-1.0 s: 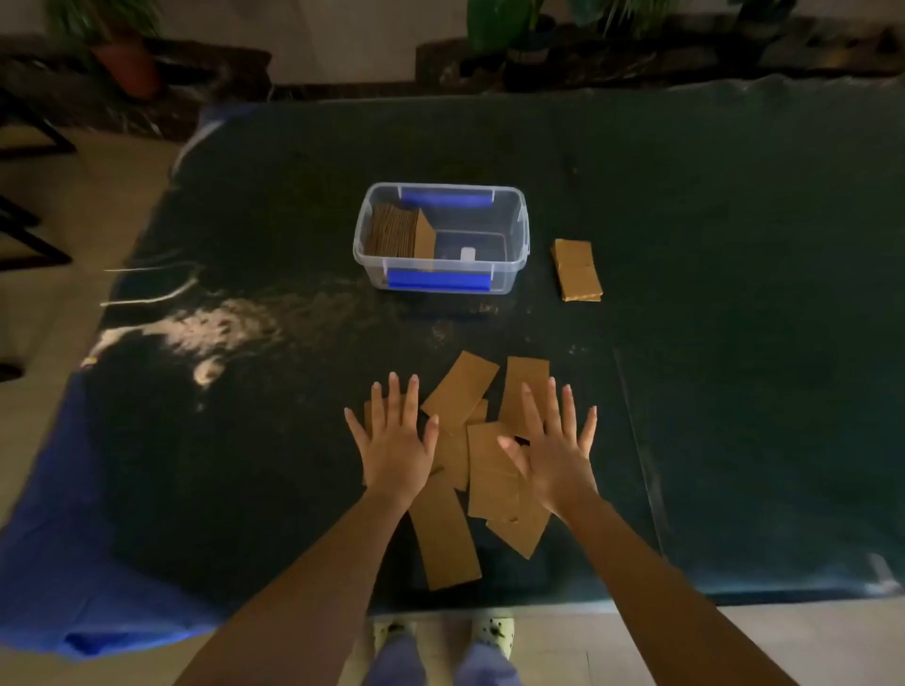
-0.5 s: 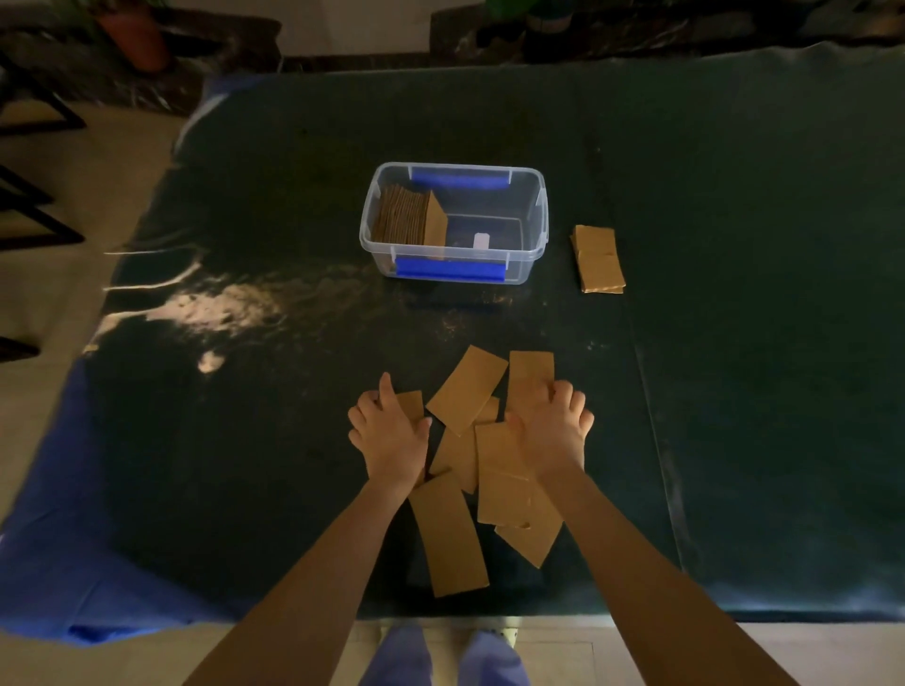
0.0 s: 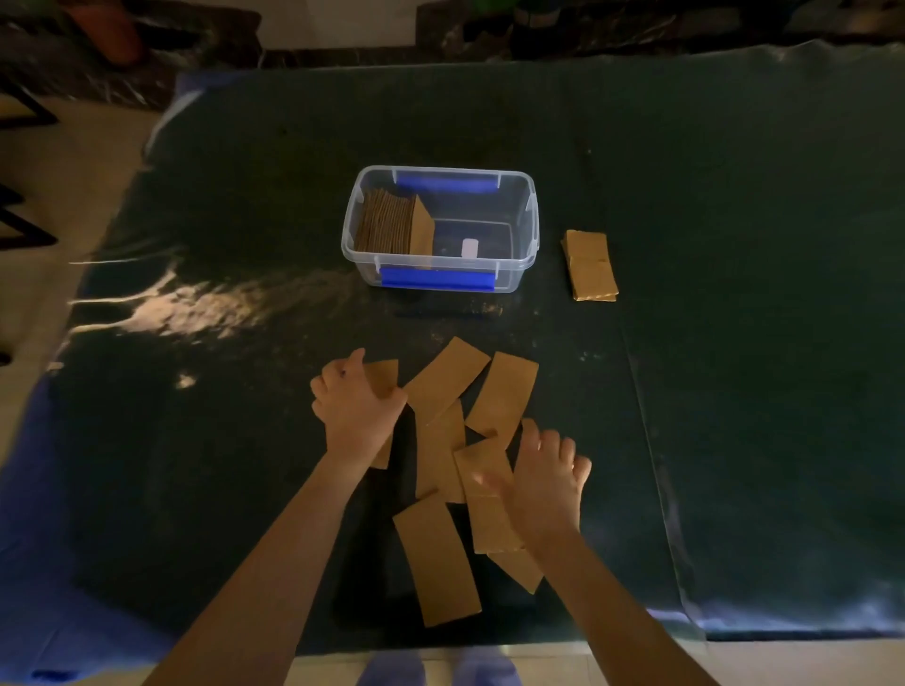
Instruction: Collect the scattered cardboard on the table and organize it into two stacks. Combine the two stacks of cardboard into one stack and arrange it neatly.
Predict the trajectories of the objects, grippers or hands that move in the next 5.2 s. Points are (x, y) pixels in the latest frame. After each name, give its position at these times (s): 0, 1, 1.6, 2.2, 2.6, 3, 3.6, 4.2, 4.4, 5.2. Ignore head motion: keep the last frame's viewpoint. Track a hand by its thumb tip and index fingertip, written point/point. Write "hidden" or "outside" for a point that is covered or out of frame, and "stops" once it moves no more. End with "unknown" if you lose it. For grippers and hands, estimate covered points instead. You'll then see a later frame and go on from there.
brown cardboard piece: (378, 410) (451, 415) hidden hidden hidden hidden hidden hidden hidden hidden
brown cardboard piece: (489, 495) (503, 416) hidden hidden hidden hidden hidden hidden hidden hidden
brown cardboard piece: (437, 560) (442, 563) (455, 420) (458, 407) hidden hidden hidden hidden hidden hidden
brown cardboard piece: (520, 563) (511, 562) (502, 406) (528, 380) (575, 338) (607, 253) hidden hidden hidden hidden
stack of cardboard pieces: (590, 266) (590, 266) (590, 266) (590, 266) (590, 266) (588, 278) (584, 299) (485, 340) (465, 349) (464, 350)
left hand: (397, 388)/(352, 346) (454, 521)/(394, 449) (469, 387)/(444, 368) (463, 388)/(449, 380) (567, 320)/(563, 306) (600, 253)/(576, 238) (596, 291)/(584, 278) (484, 366)/(485, 294) (454, 387)/(429, 295) (445, 374)/(430, 321)
right hand: (480, 461)/(527, 423) (501, 511)/(556, 487) (508, 379)/(522, 381) (531, 363)/(546, 370) (569, 329)/(590, 314) (612, 251)/(623, 242) (608, 283)/(625, 266) (486, 363)/(500, 300) (485, 361)/(498, 301) (496, 355)/(496, 307)

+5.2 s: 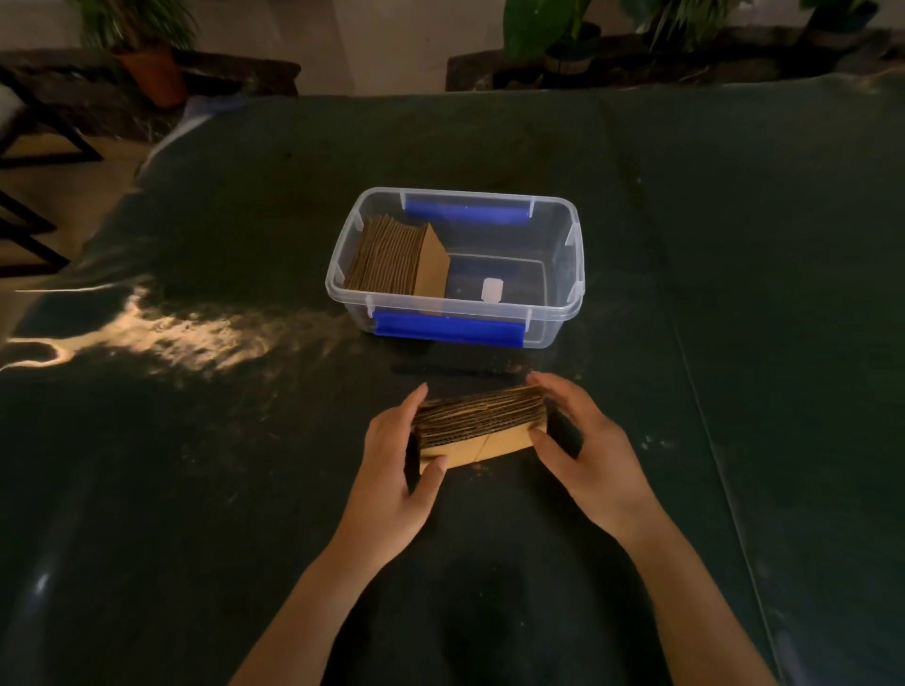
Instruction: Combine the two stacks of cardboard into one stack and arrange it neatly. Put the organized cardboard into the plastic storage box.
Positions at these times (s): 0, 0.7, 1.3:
stack of cardboard pieces: (481, 427) (520, 267) (533, 253)
left hand: (453, 461)/(433, 387) (494, 307)/(477, 267) (569, 295)/(529, 278)
right hand: (525, 437)/(527, 369) (571, 246)/(559, 214) (536, 244)/(522, 224)

